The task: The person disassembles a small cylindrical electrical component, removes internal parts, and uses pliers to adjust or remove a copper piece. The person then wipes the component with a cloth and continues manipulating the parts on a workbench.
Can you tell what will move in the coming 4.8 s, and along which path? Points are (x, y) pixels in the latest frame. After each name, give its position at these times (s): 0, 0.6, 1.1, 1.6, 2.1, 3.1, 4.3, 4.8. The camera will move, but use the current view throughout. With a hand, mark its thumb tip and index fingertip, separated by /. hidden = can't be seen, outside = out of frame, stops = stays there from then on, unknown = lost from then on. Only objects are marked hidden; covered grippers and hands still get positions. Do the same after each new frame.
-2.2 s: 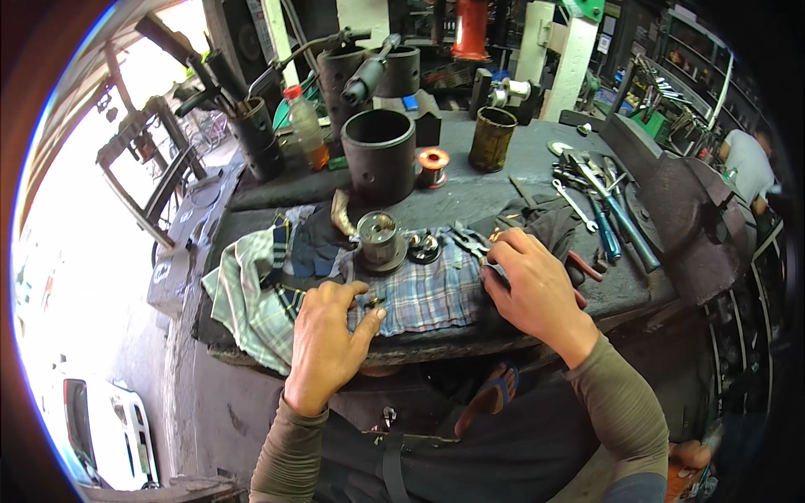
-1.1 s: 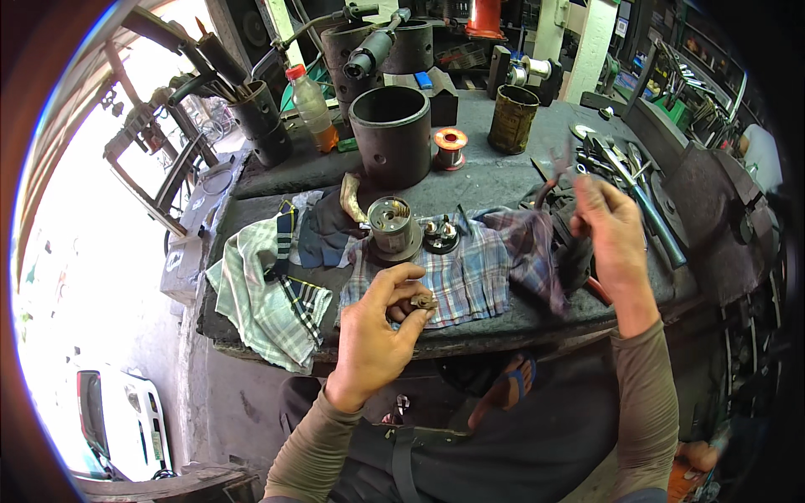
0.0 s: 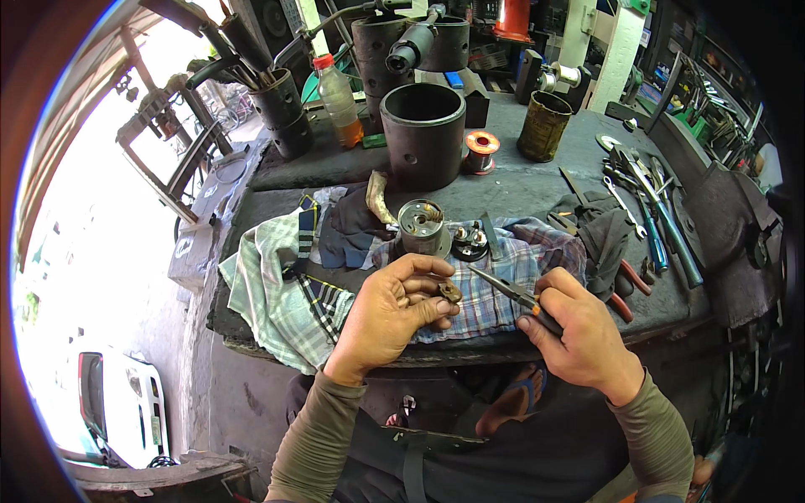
needle-nose pliers: (522, 298) (528, 275) (524, 280) (512, 259) (515, 272) (529, 302) (510, 340) (508, 337)
small copper contact piece: (450, 292) (452, 278) (456, 282) (470, 292) (466, 292) (458, 293) (453, 312) (453, 309)
left hand: (449, 299)/(451, 275) (441, 263)/(438, 283) (445, 267)/(444, 284) (465, 278)/(461, 292) (472, 264)/(472, 274) (452, 298)/(455, 266) (456, 323)/(447, 296) (455, 321)/(442, 292)
right hand: (523, 323)/(539, 314) (528, 300)/(548, 299) (525, 305)/(543, 301) (518, 300)/(531, 284) (530, 306)/(537, 283) (533, 330)/(551, 313) (525, 372)/(538, 345) (515, 363)/(531, 342)

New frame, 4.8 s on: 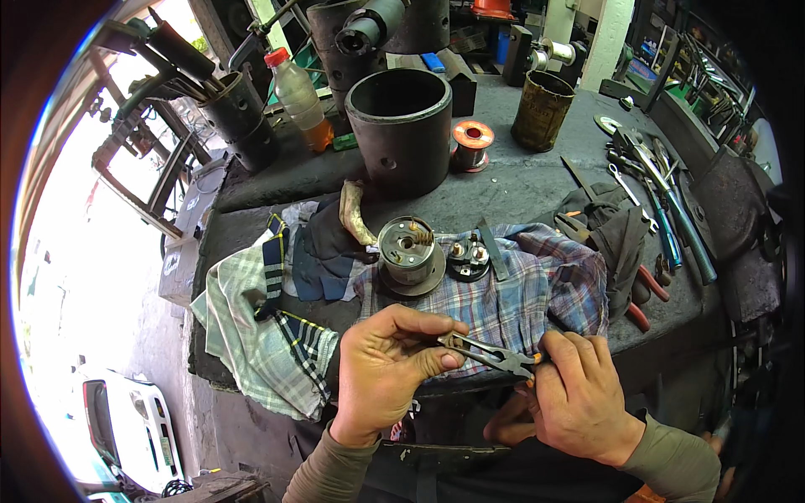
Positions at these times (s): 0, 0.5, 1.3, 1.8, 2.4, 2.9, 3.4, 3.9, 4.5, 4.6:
needle-nose pliers: (517, 362) (515, 364) (513, 367) (513, 366) (510, 372) (506, 367) (503, 363) (497, 365) (492, 366) (490, 365)
small copper contact piece: (453, 341) (451, 343) (451, 344) (450, 346) (447, 350) (441, 347) (447, 340) (444, 336) (437, 336) (438, 335)
left hand: (457, 354)/(439, 322) (456, 358)/(440, 325) (463, 360)/(442, 331) (456, 359)/(435, 325) (451, 359)/(432, 332) (448, 359)/(428, 327) (459, 356)/(435, 326) (451, 351)/(426, 325) (446, 349)/(418, 332) (445, 350)/(417, 332)
right hand: (526, 390)/(542, 367) (530, 390)/(543, 367) (534, 387)/(546, 382) (527, 387)/(546, 372) (530, 384)/(544, 385) (518, 386)/(537, 377) (526, 383)/(541, 383) (516, 390)/(528, 376) (506, 399)/(526, 389) (506, 399)/(525, 389)

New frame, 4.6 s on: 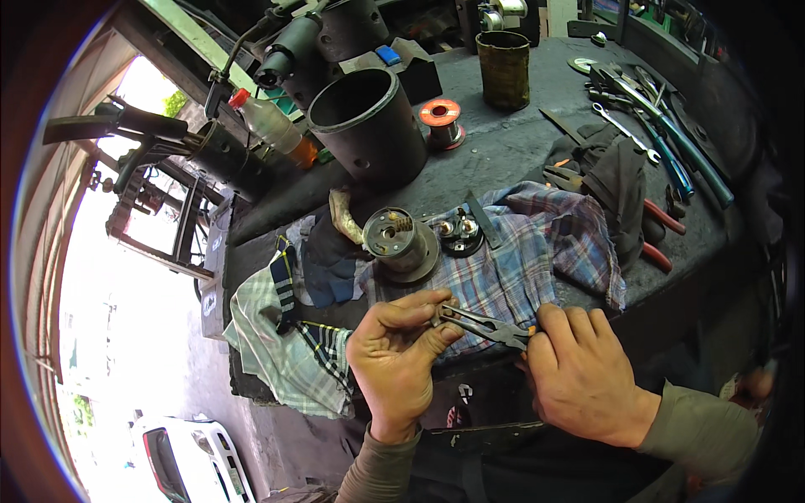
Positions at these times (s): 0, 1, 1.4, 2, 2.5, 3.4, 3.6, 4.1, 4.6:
needle-nose pliers: (508, 333) (542, 301) (542, 306) (536, 312) (534, 310) (541, 298) (540, 295) (544, 305) (547, 287)
small copper contact piece: (444, 312) (458, 299) (475, 303) (473, 306) (476, 307) (481, 306) stops
left hand: (455, 324)/(423, 312) (463, 313)/(442, 271) (466, 320)/(464, 268) (473, 318)/(470, 278) (474, 319)/(474, 285) (483, 314)/(482, 282) stops
right hand: (530, 365)/(547, 352) (563, 328)/(579, 310) (572, 330)/(582, 311) (567, 328)/(576, 308) (574, 328)/(582, 306) (581, 312)/(588, 302) (581, 309)/(585, 297) (575, 336)/(590, 318) (586, 296)/(589, 287)

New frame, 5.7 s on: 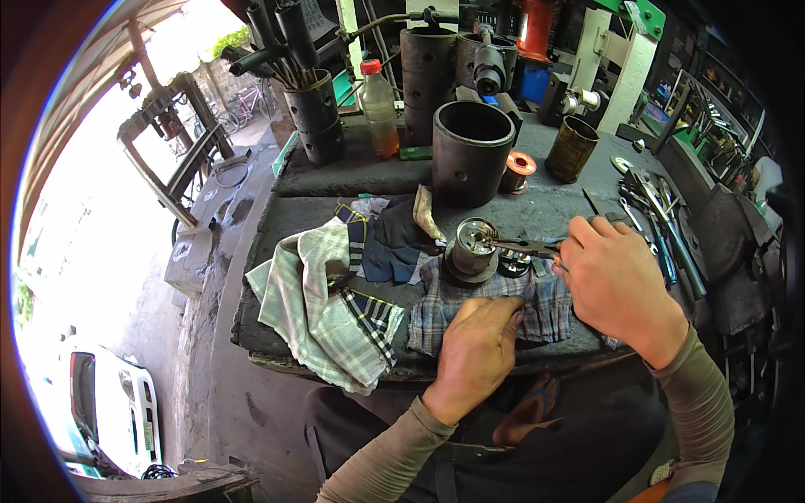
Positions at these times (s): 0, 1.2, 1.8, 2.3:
left hand: (520, 316)/(520, 301) (486, 299)/(486, 281) (498, 306)/(490, 277) (465, 295)/(466, 270)
right hand: (564, 267)/(572, 263) (518, 313)/(514, 294) (522, 310)/(515, 295) (513, 306)/(503, 301)

